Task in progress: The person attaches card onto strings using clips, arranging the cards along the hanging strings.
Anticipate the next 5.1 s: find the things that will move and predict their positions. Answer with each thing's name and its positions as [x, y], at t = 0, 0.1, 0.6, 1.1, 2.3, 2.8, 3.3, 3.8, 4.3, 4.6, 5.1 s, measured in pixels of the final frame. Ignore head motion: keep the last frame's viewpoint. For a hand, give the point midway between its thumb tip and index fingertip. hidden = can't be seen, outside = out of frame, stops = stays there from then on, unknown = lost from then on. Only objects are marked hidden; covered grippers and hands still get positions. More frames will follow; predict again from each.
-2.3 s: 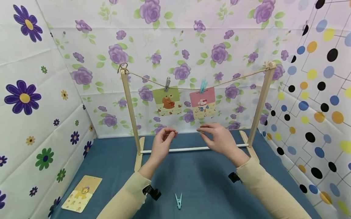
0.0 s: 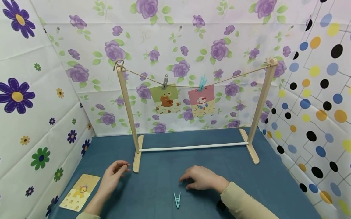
left hand: [127, 161] [123, 164] [106, 169] [95, 175] [88, 185] [88, 186] unknown
right hand: [181, 183] [180, 185] [178, 189] [176, 192] stops

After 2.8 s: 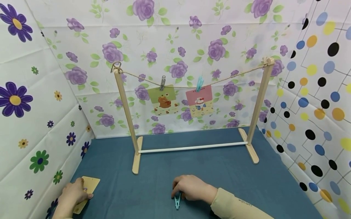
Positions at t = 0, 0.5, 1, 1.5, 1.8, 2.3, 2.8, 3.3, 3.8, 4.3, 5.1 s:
yellow lion card: [84, 193] [84, 193] [85, 193] [84, 193] [85, 193] [85, 192] [85, 191] [85, 190] [83, 191] [82, 190] [85, 183]
teal clothespin: [177, 202] [177, 202] [177, 202] [177, 202] [177, 202] [177, 202] [177, 201] [177, 201] [174, 198] [173, 195] [172, 190]
right hand: [174, 194] [175, 193] [175, 194] [174, 193] [174, 193] [174, 193] [174, 193] [174, 194] [173, 192] [173, 190] [171, 187]

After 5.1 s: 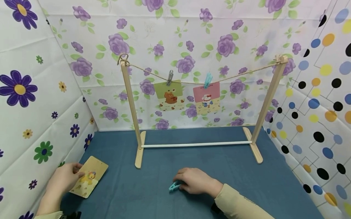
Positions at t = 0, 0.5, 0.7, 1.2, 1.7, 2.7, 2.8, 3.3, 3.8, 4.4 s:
yellow lion card: [89, 177] [104, 168] [111, 164] [127, 156] [142, 151] [155, 147] [156, 147] [160, 146] [171, 144] [187, 145]
teal clothespin: [174, 187] [176, 178] [177, 172] [181, 165] [188, 156] [199, 146] [200, 145] [206, 140] [214, 133] [221, 125]
left hand: [85, 170] [97, 162] [104, 160] [120, 153] [135, 150] [147, 147] [148, 146] [152, 145] [163, 143] [177, 144]
right hand: [174, 183] [176, 175] [177, 171] [181, 165] [188, 156] [199, 146] [200, 145] [207, 139] [215, 131] [223, 123]

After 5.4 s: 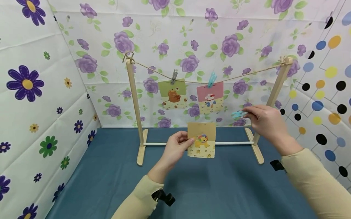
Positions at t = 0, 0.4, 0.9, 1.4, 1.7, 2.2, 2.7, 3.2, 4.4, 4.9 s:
yellow lion card: [202, 141] [210, 134] [220, 125] [229, 121] [231, 117] [239, 113] [242, 109] [246, 107] [246, 103] [246, 106]
teal clothespin: [238, 114] [247, 106] [257, 95] [262, 88] [263, 84] [267, 78] [267, 72] [266, 68] [261, 71] [262, 74]
left hand: [192, 137] [200, 131] [210, 124] [218, 120] [220, 117] [227, 113] [230, 108] [234, 106] stops
right hand: [241, 112] [250, 103] [261, 92] [266, 85] [269, 80] [273, 73] [271, 68] [271, 64] [266, 67] [266, 71]

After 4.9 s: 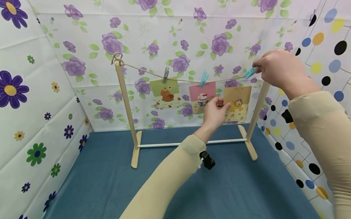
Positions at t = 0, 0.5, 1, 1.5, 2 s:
teal clothespin: [251, 72] [249, 75] [251, 78] stops
right hand: [255, 69] [252, 72] [253, 75] [249, 78] [249, 77]

